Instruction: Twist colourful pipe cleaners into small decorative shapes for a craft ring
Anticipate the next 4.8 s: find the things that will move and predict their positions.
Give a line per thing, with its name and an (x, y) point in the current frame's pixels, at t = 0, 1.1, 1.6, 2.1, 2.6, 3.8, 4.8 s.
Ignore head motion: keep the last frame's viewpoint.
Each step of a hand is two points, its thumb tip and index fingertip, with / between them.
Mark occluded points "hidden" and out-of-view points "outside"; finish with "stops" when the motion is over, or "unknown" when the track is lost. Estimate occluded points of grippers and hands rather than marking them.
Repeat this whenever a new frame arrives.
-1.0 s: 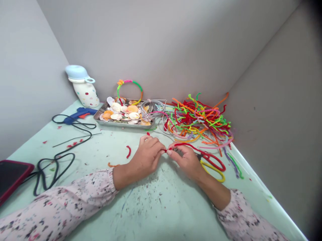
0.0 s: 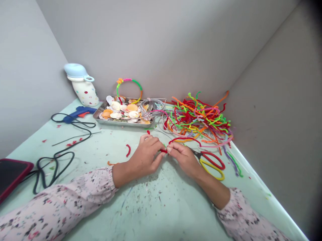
red pipe cleaner: (176, 139) (171, 137) (172, 140) (166, 146) (165, 147) (167, 153) (169, 144)
thin wire hoop, partly wrapped: (162, 150) (158, 146) (158, 146) (158, 147) (159, 147) (161, 149) (156, 140)
left hand: (163, 154)/(164, 152) (163, 149)/(163, 149) (162, 148)/(164, 149) (162, 149)/(163, 150) (162, 149)/(163, 150) (163, 151)/(164, 152) (158, 143)/(161, 142)
right hand: (168, 148)/(170, 155) (167, 150)/(166, 148) (168, 149)/(165, 147) (167, 150)/(165, 149) (168, 150)/(167, 150) (168, 148)/(167, 155) (172, 151)/(168, 154)

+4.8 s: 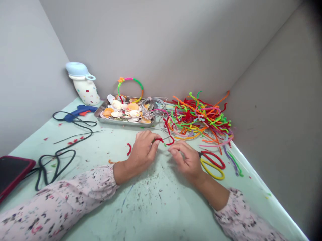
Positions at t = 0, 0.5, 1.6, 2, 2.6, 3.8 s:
red pipe cleaner: (170, 143) (171, 141) (183, 156) (178, 139) (174, 138) (171, 138)
thin wire hoop, partly wrapped: (156, 139) (154, 137) (158, 145) stops
left hand: (159, 141)/(162, 141) (156, 139)/(158, 139) (162, 147)/(164, 148) (162, 149)/(164, 149) stops
right hand: (173, 150)/(169, 153) (168, 153)/(165, 138) (168, 149)/(166, 145) (167, 148)/(167, 149) (168, 146)/(169, 150) (170, 146)/(169, 150)

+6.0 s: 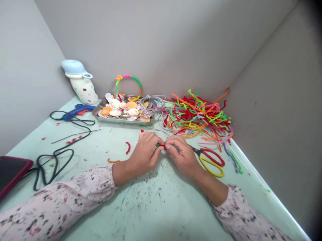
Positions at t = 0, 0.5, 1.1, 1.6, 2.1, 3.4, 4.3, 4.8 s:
red pipe cleaner: (165, 146) (165, 146) (166, 149) (165, 139) (168, 143) (181, 148) (179, 145) (175, 139)
thin wire hoop, partly wrapped: (158, 145) (158, 144) (159, 145) (157, 140) (155, 138) (157, 142) (158, 143) (159, 144)
left hand: (162, 147)/(163, 147) (161, 148)/(163, 148) (162, 148)/(164, 147) (159, 142)/(162, 141) (158, 140)/(160, 139) (160, 144)/(164, 144) stops
right hand: (167, 145)/(165, 148) (168, 145)/(164, 148) (168, 144)/(164, 149) (167, 147)/(164, 143) (168, 146)/(170, 146) (169, 148)/(165, 139) (169, 146)/(167, 143) (167, 146)/(168, 146)

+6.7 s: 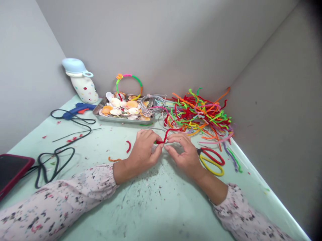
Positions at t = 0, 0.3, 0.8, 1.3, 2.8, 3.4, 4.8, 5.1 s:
red pipe cleaner: (167, 133) (167, 133) (166, 132) (164, 134) (166, 146) (167, 148) (165, 142) (169, 138)
thin wire hoop, partly wrapped: (157, 142) (158, 143) (158, 142) (158, 142) (159, 144) (159, 144) (154, 136) (153, 134)
left hand: (161, 145)/(161, 145) (162, 146)/(163, 145) (162, 144)/(163, 144) (163, 144)/(164, 144) (163, 146)/(164, 147) (163, 147)/(164, 147) (157, 138)/(160, 137) (156, 136)/(158, 136)
right hand: (167, 146)/(168, 143) (168, 145)/(166, 143) (169, 144)/(167, 142) (168, 145)/(166, 142) (168, 145)/(167, 149) (169, 144)/(167, 151) (167, 148)/(167, 147) (168, 150)/(165, 145)

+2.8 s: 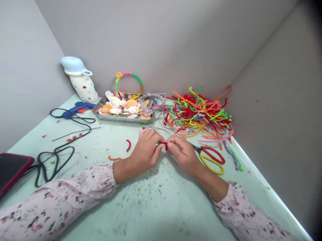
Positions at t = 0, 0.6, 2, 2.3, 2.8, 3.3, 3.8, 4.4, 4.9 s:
red pipe cleaner: (166, 145) (167, 147) (165, 141) (169, 137) (178, 139) (182, 158) (183, 158) (187, 148) (180, 138)
thin wire hoop, partly wrapped: (159, 143) (159, 143) (154, 134) (153, 133) (155, 136) (159, 142) stops
left hand: (163, 145)/(164, 145) (163, 145)/(164, 146) (157, 137)/(160, 136) (156, 135)/(158, 135) (158, 138)/(160, 139) (162, 145)/(164, 147) stops
right hand: (168, 144)/(167, 148) (169, 143)/(167, 150) (167, 147)/(167, 146) (168, 149)/(165, 144) (170, 144)/(167, 137) (170, 146)/(168, 144) (170, 146)/(167, 147) (168, 146)/(167, 140) (168, 144)/(167, 142)

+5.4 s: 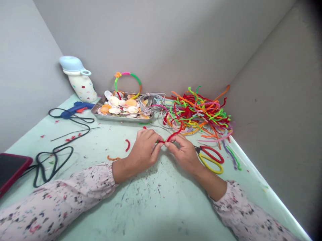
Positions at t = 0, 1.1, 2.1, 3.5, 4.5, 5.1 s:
red pipe cleaner: (174, 135) (173, 132) (170, 133) (165, 139) (165, 144) (166, 147)

